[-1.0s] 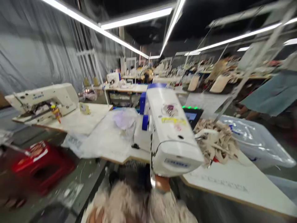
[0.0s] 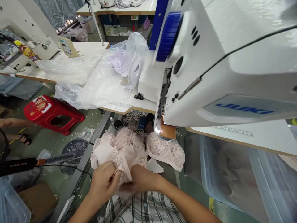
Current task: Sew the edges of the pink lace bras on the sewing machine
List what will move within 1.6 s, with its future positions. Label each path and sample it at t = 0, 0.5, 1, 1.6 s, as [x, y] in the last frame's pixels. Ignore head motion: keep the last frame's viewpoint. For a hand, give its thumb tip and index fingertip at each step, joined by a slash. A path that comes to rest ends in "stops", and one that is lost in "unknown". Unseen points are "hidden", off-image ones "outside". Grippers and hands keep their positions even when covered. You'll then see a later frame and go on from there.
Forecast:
pink lace bra: [124, 164] [163, 186] [178, 159] [175, 149]
left hand: [115, 168]/[112, 177] [144, 157]/[132, 161] [173, 140]/[158, 145] [159, 123]/[152, 125]
right hand: [120, 190]/[120, 176] [182, 221]/[162, 190] [179, 141]/[181, 148] [175, 125]/[173, 129]

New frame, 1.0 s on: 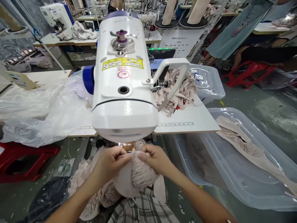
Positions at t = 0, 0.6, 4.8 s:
pink lace bra: [138, 172] [137, 162] hidden
left hand: [131, 156]/[121, 164] [120, 142]/[115, 146] unknown
right hand: [137, 154]/[142, 159] [132, 140]/[134, 143] unknown

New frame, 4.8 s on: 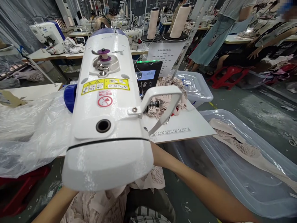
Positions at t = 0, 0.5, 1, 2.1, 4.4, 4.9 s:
pink lace bra: hidden [141, 175] [137, 168] [132, 184] hidden hidden

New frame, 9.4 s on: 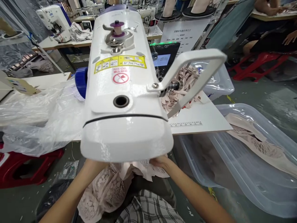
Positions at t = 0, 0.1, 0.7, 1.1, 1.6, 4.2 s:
pink lace bra: [132, 169] [133, 167] [147, 161] [143, 183] [138, 171] [149, 164]
left hand: [113, 146]/[105, 153] [113, 145]/[108, 152] [118, 161]/[119, 154] [135, 168]/[132, 174] [121, 142]/[121, 142] [104, 194]/[103, 196]
right hand: [148, 150]/[137, 144] [148, 158]/[139, 147] [169, 148]/[166, 144] [138, 169]/[134, 171] [135, 145]/[145, 151] unknown

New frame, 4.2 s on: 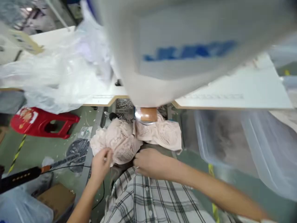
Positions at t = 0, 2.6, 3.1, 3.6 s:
pink lace bra: [123, 142] hidden hidden [162, 119]

